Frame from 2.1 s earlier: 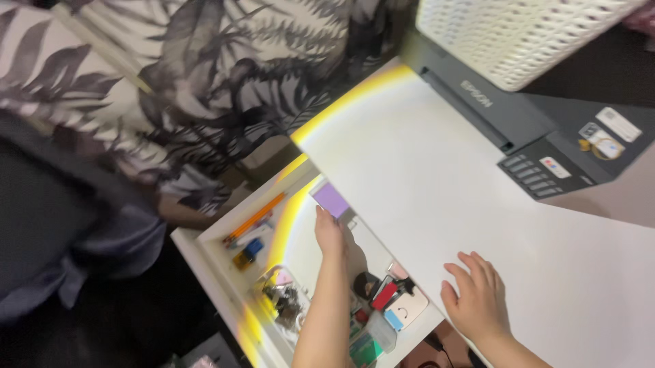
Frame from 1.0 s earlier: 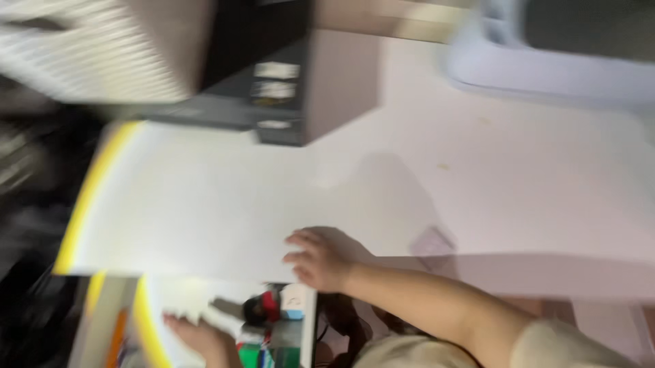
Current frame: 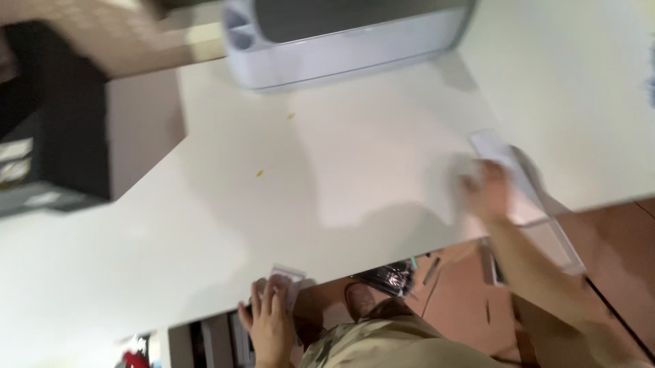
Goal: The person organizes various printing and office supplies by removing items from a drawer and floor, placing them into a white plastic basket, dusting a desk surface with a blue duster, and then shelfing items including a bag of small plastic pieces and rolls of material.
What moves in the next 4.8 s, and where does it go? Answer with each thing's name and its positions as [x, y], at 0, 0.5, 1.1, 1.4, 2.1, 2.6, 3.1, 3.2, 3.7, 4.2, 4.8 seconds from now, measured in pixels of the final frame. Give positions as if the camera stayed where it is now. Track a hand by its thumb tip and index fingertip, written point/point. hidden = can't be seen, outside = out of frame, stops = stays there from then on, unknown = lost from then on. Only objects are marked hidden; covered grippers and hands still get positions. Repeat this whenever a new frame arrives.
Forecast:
small pale lilac card: [286, 284] [278, 322] [307, 334] outside outside outside stops
red and white package label: [509, 176] [415, 171] [300, 319] outside outside outside stops
gold key ring with charm: [10, 176] [10, 176] [10, 176] [10, 176] [10, 176] [10, 176] [10, 176] [10, 176] [39, 167] [36, 289] outside
left hand: [285, 313]/[284, 297] [279, 348]/[275, 349] outside outside outside outside outside outside outside outside outside
right hand: [464, 179]/[478, 161] [419, 207]/[444, 183] [323, 310]/[313, 300] outside outside outside [143, 322]/[111, 316] [91, 232]/[74, 223] [59, 167]/[50, 163] [57, 221]/[67, 223] outside

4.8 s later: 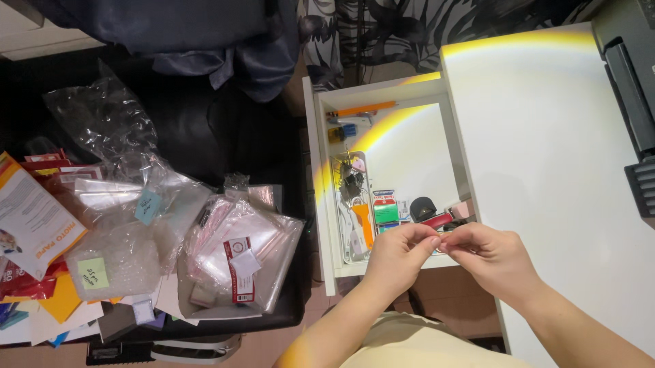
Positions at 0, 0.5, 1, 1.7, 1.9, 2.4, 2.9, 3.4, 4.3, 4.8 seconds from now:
gold key ring with charm: [441, 241] [441, 248] [441, 249] [385, 264] [373, 259] [356, 255] hidden hidden hidden hidden
white drawer of stationery: [389, 182] [389, 182] [389, 182] [389, 182] [389, 182] [389, 182] [389, 182] [389, 182] [389, 182] [433, 169]
left hand: [438, 245]/[440, 246] [430, 249]/[433, 247] [433, 257]/[434, 250] [371, 272]/[369, 264] [339, 269]/[339, 263] [336, 278]/[339, 272] [333, 277]/[337, 271] [335, 274]/[336, 265] [335, 200]/[341, 187] [409, 213]/[407, 202]
right hand: [450, 254]/[447, 252] [452, 260]/[466, 268] [451, 252]/[461, 251] [401, 267]/[398, 258] [387, 262]/[383, 257] [365, 261]/[363, 263] [365, 265]/[365, 267] [368, 273]/[359, 265] [516, 237]/[530, 224] [517, 239]/[531, 226]

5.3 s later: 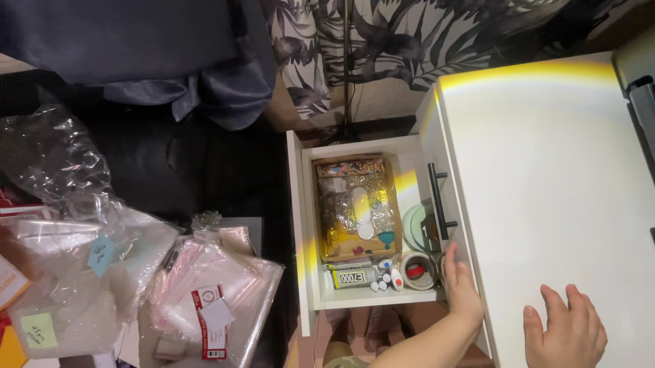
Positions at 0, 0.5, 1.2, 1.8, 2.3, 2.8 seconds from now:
white drawer of stationery: [442, 199] [451, 215] stops
white drawer of glue, tape and glitter: [363, 227] [369, 223] [401, 220] [428, 214] [423, 222] [423, 222]
left hand: [458, 270]/[453, 248] [328, 292]/[295, 288] [394, 282]/[371, 290] [450, 277]/[443, 277] [399, 319]/[395, 315] [349, 325]/[345, 316]
right hand: [532, 314]/[547, 294] [539, 313]/[555, 289] [531, 316]/[546, 292] [532, 318]/[546, 294] [531, 314]/[543, 291] [394, 338]/[394, 325]

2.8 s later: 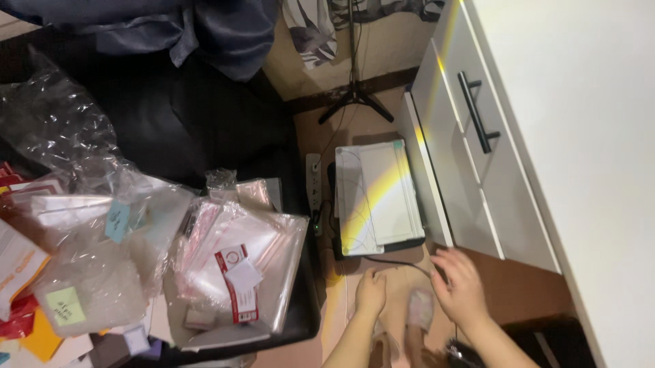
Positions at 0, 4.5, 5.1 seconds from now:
white perforated plastic basket: hidden [473, 148] [314, 275]
white paper trimmer stacked with craft board: [378, 197] [594, 179] outside
left hand: [383, 279]/[377, 273] outside/[440, 325] outside
right hand: [436, 278]/[434, 265] outside outside

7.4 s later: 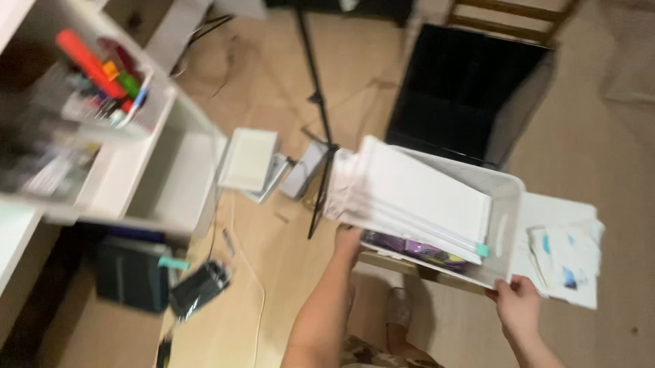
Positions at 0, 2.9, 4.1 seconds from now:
left hand: [366, 230]/[368, 226] outside outside
right hand: [501, 285]/[502, 286] [11, 229]/[15, 228] outside

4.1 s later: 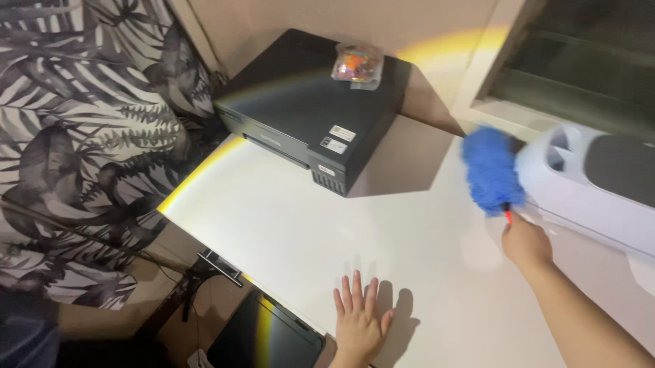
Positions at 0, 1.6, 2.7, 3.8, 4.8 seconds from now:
blue duster with red handle: [493, 174] [283, 206] [357, 239] stops
clear bag of colorful plastic pieces: [357, 64] [357, 64] [357, 64] [355, 89] outside
right hand: [509, 231]/[507, 223] [321, 255]/[324, 258] [344, 137]/[354, 122] [379, 110]/[377, 111] outside

